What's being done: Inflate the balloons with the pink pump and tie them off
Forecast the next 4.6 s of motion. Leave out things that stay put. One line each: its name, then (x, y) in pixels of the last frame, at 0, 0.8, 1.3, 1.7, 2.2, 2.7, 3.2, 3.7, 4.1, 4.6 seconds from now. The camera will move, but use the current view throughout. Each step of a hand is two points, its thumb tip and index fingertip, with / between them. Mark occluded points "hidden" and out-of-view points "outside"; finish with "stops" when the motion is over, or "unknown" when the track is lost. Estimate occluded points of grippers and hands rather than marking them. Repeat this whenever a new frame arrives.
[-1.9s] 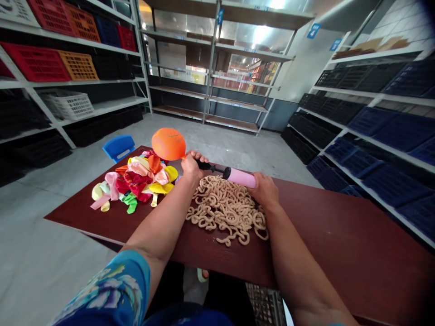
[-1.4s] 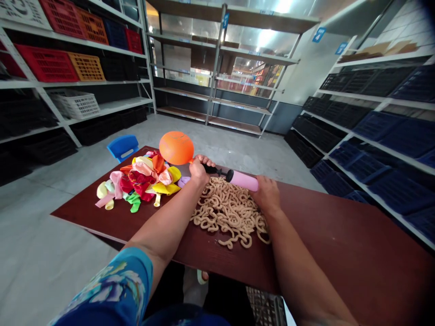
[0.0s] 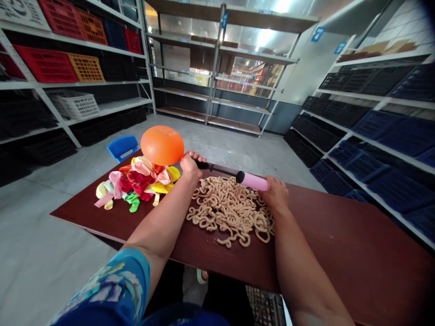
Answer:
orange balloon: (162, 146) (163, 143) (179, 145) (163, 140) (180, 147) (164, 144) (178, 144) (167, 145) (171, 143) (168, 145)
pink hand pump: (245, 178) (243, 179) (234, 178) (245, 179) (237, 178) (246, 179) (236, 176) (245, 178) (235, 177) (243, 178)
left hand: (196, 154)/(191, 156) (197, 154)/(193, 156) (210, 160)/(205, 163) (198, 154)/(193, 156) (213, 163)/(208, 165) (197, 156)/(192, 158) (209, 160)/(205, 163) (205, 159)/(199, 161) stops
right hand: (262, 189)/(263, 181) (260, 188)/(261, 181) (250, 188)/(253, 180) (262, 188)/(263, 181) (253, 185)/(254, 178) (265, 184)/(266, 180) (253, 185)/(254, 177) (263, 184)/(264, 180) (252, 185)/(253, 177) (261, 185)/(262, 180)

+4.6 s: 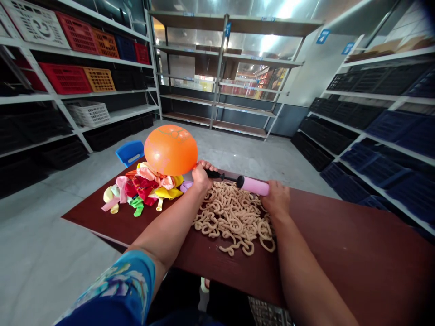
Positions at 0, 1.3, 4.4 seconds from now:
orange balloon: (171, 150) (165, 148) (231, 146)
pink hand pump: (246, 183) (246, 184) (325, 230)
left hand: (208, 164)/(203, 166) (203, 162)/(199, 164) (225, 182)/(221, 187)

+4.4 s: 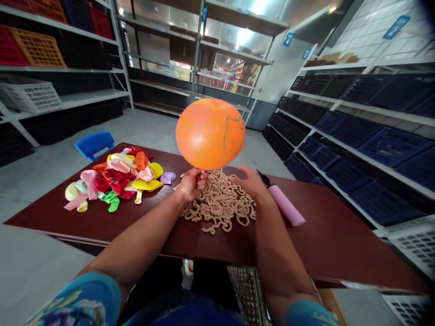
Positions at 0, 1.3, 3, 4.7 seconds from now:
orange balloon: (210, 135) (192, 131) hidden (200, 147)
beige string tie: hidden hidden (186, 149) (201, 169)
left hand: (205, 170)/(202, 175) (190, 161)/(192, 162) unknown

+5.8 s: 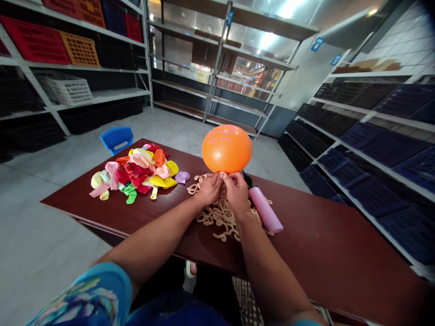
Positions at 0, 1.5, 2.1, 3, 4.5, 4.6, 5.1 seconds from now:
lavender balloon: (182, 177) (182, 177) (182, 177) (182, 177) (186, 170) (188, 167) (191, 160)
left hand: (224, 174)/(226, 182) (222, 175)/(223, 184) (228, 178)/(224, 185) (229, 180)/(227, 185) (220, 182)/(221, 177) (219, 179)/(220, 175) (200, 160)/(207, 156)
right hand: (225, 174)/(228, 179) (224, 177)/(222, 175) (235, 173)/(233, 174) (241, 172)/(240, 172) (193, 164)/(191, 164) (193, 162)/(193, 161) (207, 173)/(206, 168)

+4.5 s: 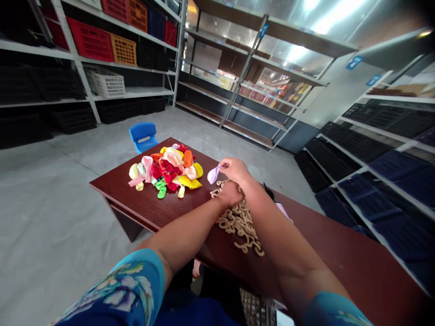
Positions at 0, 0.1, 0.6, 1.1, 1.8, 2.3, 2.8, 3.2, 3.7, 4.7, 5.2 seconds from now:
pink hand pump: (279, 206) (279, 206) (279, 206) (280, 219) (261, 200) (261, 201) (258, 199) (253, 200) (251, 196) (255, 190) (260, 192)
lavender balloon: (213, 175) (216, 173) (221, 167) (218, 169) (217, 170) (217, 170) (220, 173) (217, 176) (213, 172) (213, 156) (198, 151)
left hand: (245, 192)/(246, 187) (245, 189)/(246, 185) (229, 167)/(235, 165) (225, 169)/(229, 163) (226, 168)/(226, 162) (230, 170)/(227, 163) (234, 169)/(232, 166) (230, 166)/(232, 170) (224, 162)/(230, 162) (230, 164)/(229, 159) (215, 159)/(211, 159)
right hand: (220, 170)/(218, 169) (221, 168)/(221, 167) (234, 182)/(233, 176) (274, 213)/(280, 213) (261, 209)/(263, 194) (259, 209)/(262, 194) (256, 207)/(259, 192) (251, 207)/(253, 192) (251, 209)/(258, 192) (263, 201)/(267, 191) (271, 201)/(274, 197)

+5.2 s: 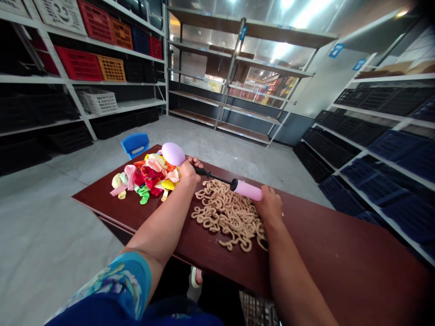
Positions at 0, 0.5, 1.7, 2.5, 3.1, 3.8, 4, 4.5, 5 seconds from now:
pink hand pump: (240, 187) (231, 185) (230, 187) (231, 186) (244, 188) (245, 188) (241, 188) (239, 187) (235, 188)
lavender balloon: (173, 154) (181, 153) (182, 161) (177, 157) (169, 156) (163, 155) (170, 157) (166, 154) (172, 155)
left hand: (194, 160)/(190, 161) (201, 162)/(197, 163) (207, 165)/(207, 165) (205, 163)/(202, 168) (198, 161)/(195, 164) (194, 160)/(191, 163) (200, 162)/(197, 166) (199, 161)/(196, 164) (205, 165)/(202, 168)
right hand: (257, 196)/(260, 191) (247, 195)/(252, 190) (246, 195)/(251, 193) (248, 195)/(252, 192) (264, 198)/(266, 193) (264, 196)/(266, 192) (261, 198)/(262, 193) (258, 196)/(260, 192) (253, 197)/(256, 193)

